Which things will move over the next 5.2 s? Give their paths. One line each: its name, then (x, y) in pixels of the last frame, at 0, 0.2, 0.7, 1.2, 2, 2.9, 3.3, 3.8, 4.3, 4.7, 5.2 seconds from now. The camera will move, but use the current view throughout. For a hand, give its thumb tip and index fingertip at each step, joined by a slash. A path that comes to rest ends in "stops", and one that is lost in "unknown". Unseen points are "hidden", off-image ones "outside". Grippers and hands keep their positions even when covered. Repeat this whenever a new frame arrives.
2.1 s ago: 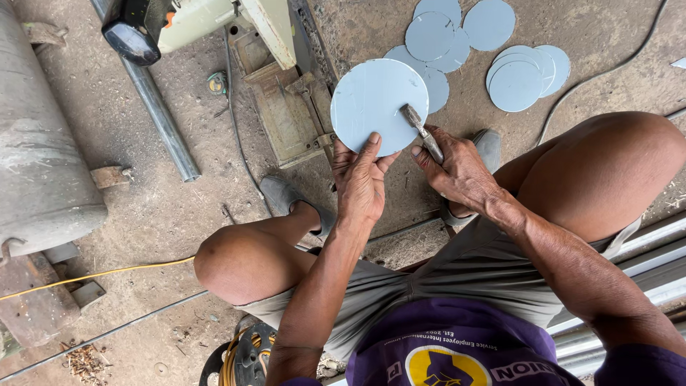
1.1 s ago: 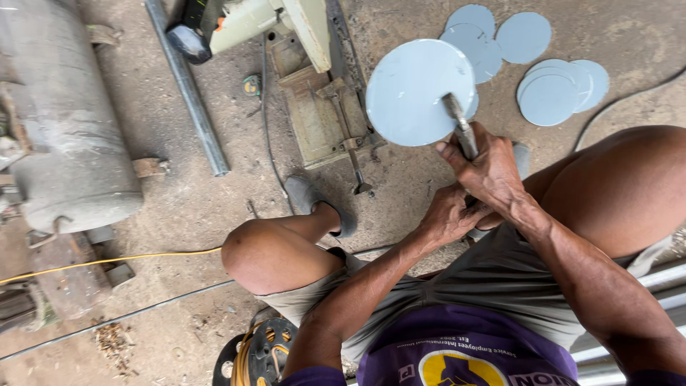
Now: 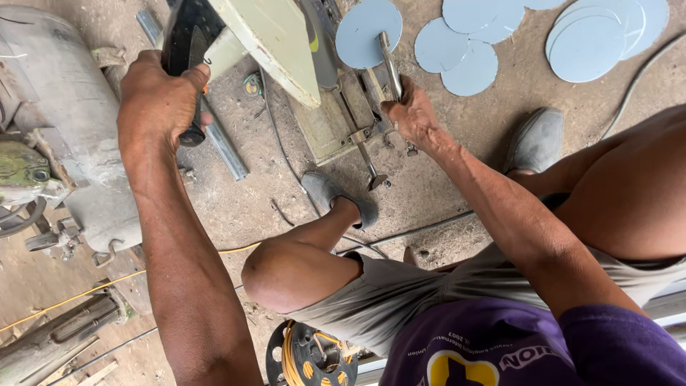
light blue metal disc: (369, 33) (358, 33) (360, 35) (357, 30) (360, 35) (369, 50) (356, 30) (356, 32) (356, 32) (356, 36) (356, 43)
steel locking pliers: (394, 84) (384, 77) (376, 81) (373, 73) (381, 83) (433, 57) (380, 75) (377, 73) (381, 74) (391, 75) (413, 61)
right hand: (383, 108)/(396, 78) (376, 106)/(386, 76) (366, 112)/(380, 80) (363, 109)/(380, 72) (370, 113)/(389, 78) (428, 85)/(422, 69) (363, 100)/(370, 73) (365, 103)/(380, 66) (367, 104)/(383, 70) (374, 97)/(377, 79) (406, 91)/(398, 64)

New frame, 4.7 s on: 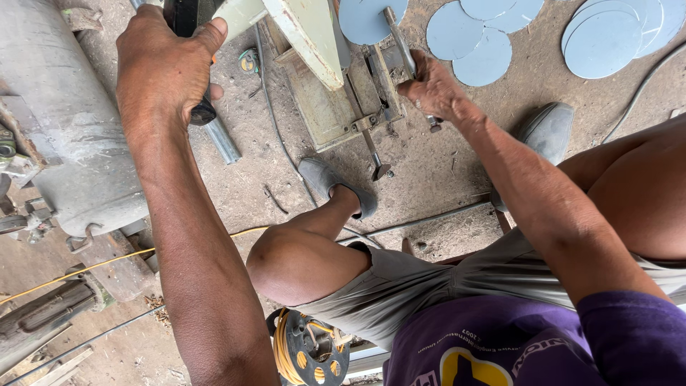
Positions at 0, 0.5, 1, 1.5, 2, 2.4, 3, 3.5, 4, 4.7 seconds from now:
light blue metal disc: (372, 13) (373, 21) (374, 24) outside (390, 1) (381, 7) (375, 14) (392, 20) (360, 24) (380, 64)
steel locking pliers: (406, 59) (432, 45) (442, 26) (466, 12) (454, 19) (430, 32) (428, 38) (450, 31) (381, 86) (432, 73)
left hand: (217, 21)/(190, 27) (218, 25)/(193, 32) (233, 42)/(206, 40) (235, 38)/(209, 48) (235, 41)/(205, 48) (235, 42)/(210, 50) (235, 45)/(207, 40) (236, 46)/(208, 42) (229, 46)/(212, 48) (221, 24)/(199, 17)
right hand: (387, 82)/(390, 62) (422, 77)/(414, 48) (450, 60)/(444, 30) (465, 51)/(446, 21) (447, 50)/(440, 25) (423, 60)/(423, 36) (429, 64)/(428, 53) (445, 51)/(449, 43) (374, 108)/(394, 91) (455, 87)/(456, 63)

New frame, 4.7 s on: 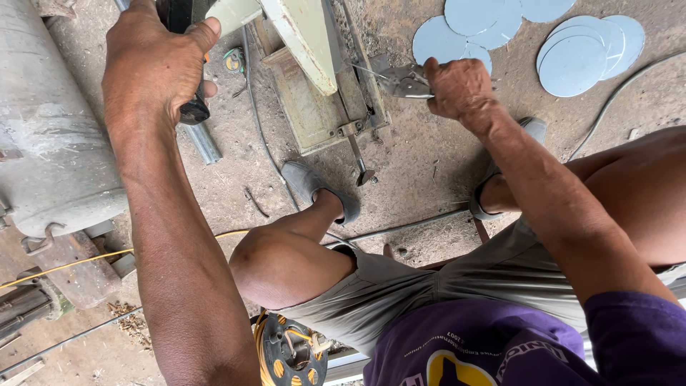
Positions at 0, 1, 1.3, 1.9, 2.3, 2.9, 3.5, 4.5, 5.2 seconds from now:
light blue metal disc: (368, 72) (355, 58) (371, 53) (350, 54) (351, 41) (353, 53) (370, 21) (386, 27) (376, 51)
steel locking pliers: (418, 84) (392, 105) (395, 121) (380, 106) (364, 100) (377, 109) (384, 72) (405, 102) (417, 112)
pale green chop saw head with black handle: (266, 15) (262, 5) (261, 7) (263, 7) outside outside (261, 0) (260, 16) (263, 17)
left hand: (213, 19)/(189, 10) (211, 23)/(186, 24) (210, 24)/(185, 21) (210, 22)/(188, 27) (212, 24)/(192, 31) (215, 23)/(195, 29) (212, 21)/(190, 23) (211, 17)/(192, 12) (212, 14)/(197, 14)
right hand: (439, 99)/(440, 75) (383, 119)/(381, 110) (383, 134)/(385, 131) (372, 117)/(375, 110) (352, 102)/(359, 97) (366, 126)/(370, 115) (367, 80)/(380, 40) (395, 121)/(398, 108) (411, 127)/(403, 124)

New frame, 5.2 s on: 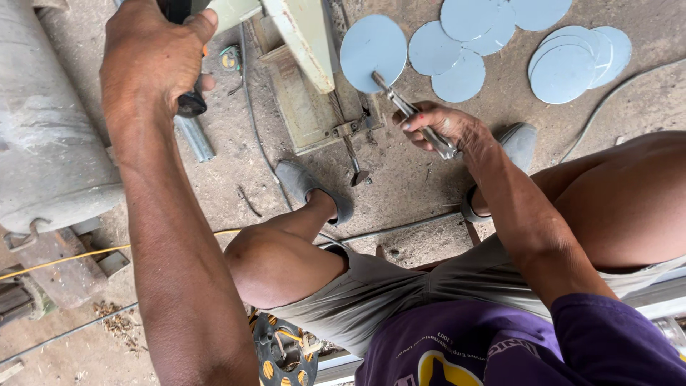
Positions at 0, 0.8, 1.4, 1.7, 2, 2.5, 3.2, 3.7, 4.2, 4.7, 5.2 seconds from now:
light blue metal disc: (373, 54) (374, 24) (362, 27) (360, 22) (362, 26) (375, 43) (370, 40) (346, 65) (347, 46) (343, 50) (418, 41)
steel locking pliers: (412, 115) (375, 77) (353, 91) (348, 86) (356, 90) (394, 98) (387, 109) (374, 124) (350, 105) (350, 109) (406, 118)
pale green chop saw head with black handle: (263, 15) (263, 5) outside outside (261, 2) (262, 5) (263, 3) (264, 13) (265, 2) (263, 4) (266, 20)
left hand: (211, 10)/(196, 9) (209, 15)/(188, 19) (214, 14)/(195, 24) (214, 18)/(194, 25) (211, 14)/(192, 23) (208, 13)/(185, 15) (207, 11)/(186, 17) (208, 13)/(186, 18) (211, 19)/(190, 19) (211, 18)/(190, 22) (210, 14)/(189, 12)
right hand: (406, 129)/(397, 126) (356, 107)/(385, 61) (342, 125)/(367, 73) (334, 118)/(363, 61) (339, 127)/(365, 70) (397, 101)/(397, 94) (382, 127)/(376, 104) (364, 141)/(370, 131) (334, 118)/(347, 110) (339, 131)/(347, 121) (387, 141)/(387, 125)

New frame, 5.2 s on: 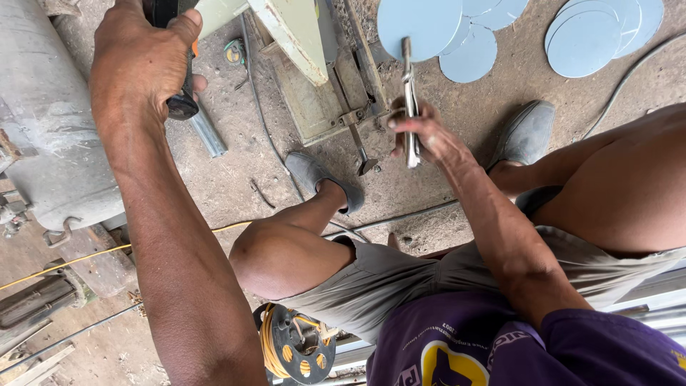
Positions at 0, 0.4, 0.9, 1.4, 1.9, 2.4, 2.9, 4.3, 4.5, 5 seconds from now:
light blue metal disc: (419, 19) (410, 15) (365, 17) (349, 39) (375, 46) (346, 45) outside outside outside (506, 10)
steel locking pliers: (411, 102) (389, 90) (376, 88) (369, 104) (405, 96) (377, 103) (534, 36) (533, 35) (512, 50) (488, 102)
pale green chop saw head with black handle: (252, 13) (246, 2) (254, 5) (259, 9) (253, 5) outside outside outside stops
left hand: (193, 12)/(175, 11) (192, 10)/(173, 9) (196, 9)/(181, 14) outside (194, 12)/(179, 13) (191, 16)/(179, 23) (160, 2)/(174, 31) (483, 92)/(484, 73) (473, 107)/(482, 81) (463, 123)/(477, 133)
right hand: (390, 127)/(391, 110) (375, 93)/(390, 70) (364, 114)/(373, 84) (358, 126)/(365, 90) (399, 121)/(410, 98) (371, 126)/(368, 97) (513, 42)/(523, 27) (511, 72)/(549, 3) (497, 89)/(509, 73) (481, 133)/(468, 149)

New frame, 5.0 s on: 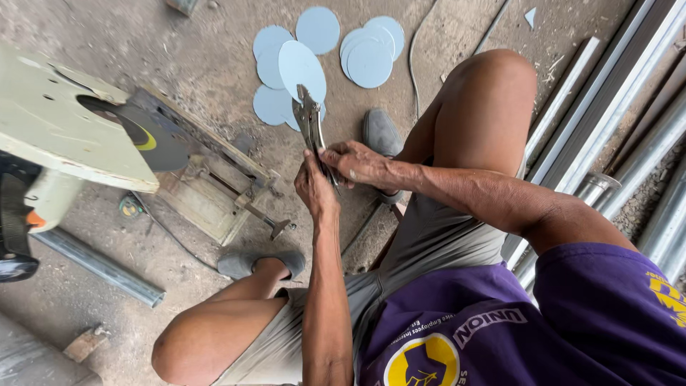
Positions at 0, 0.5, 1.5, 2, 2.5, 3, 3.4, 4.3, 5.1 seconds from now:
light blue metal disc: (302, 73) (351, 54) (379, 47) stops
steel locking pliers: (313, 131) (352, 92) (324, 129) (290, 85) (334, 32) outside (417, 18) outside (311, 222)
light blue metal disc: (275, 65) (275, 65) (275, 65) (275, 65) (275, 65) (275, 65) (277, 62) (300, 117) (130, 228)
left hand: (305, 154)/(324, 155) (344, 106)/(359, 119) (318, 149)/(331, 162) (250, 135)/(291, 137) (325, 143)/(322, 151) (287, 117)/(284, 130) (294, 84)/(257, 76) (283, 140)/(284, 138) (152, 239)/(152, 237)
right hand: (323, 153)/(329, 169) (358, 106)/(361, 136) (323, 131)/(338, 152) (311, 99)/(282, 108) outside outside (449, 2)/(410, 22) outside (334, 251)/(313, 234)

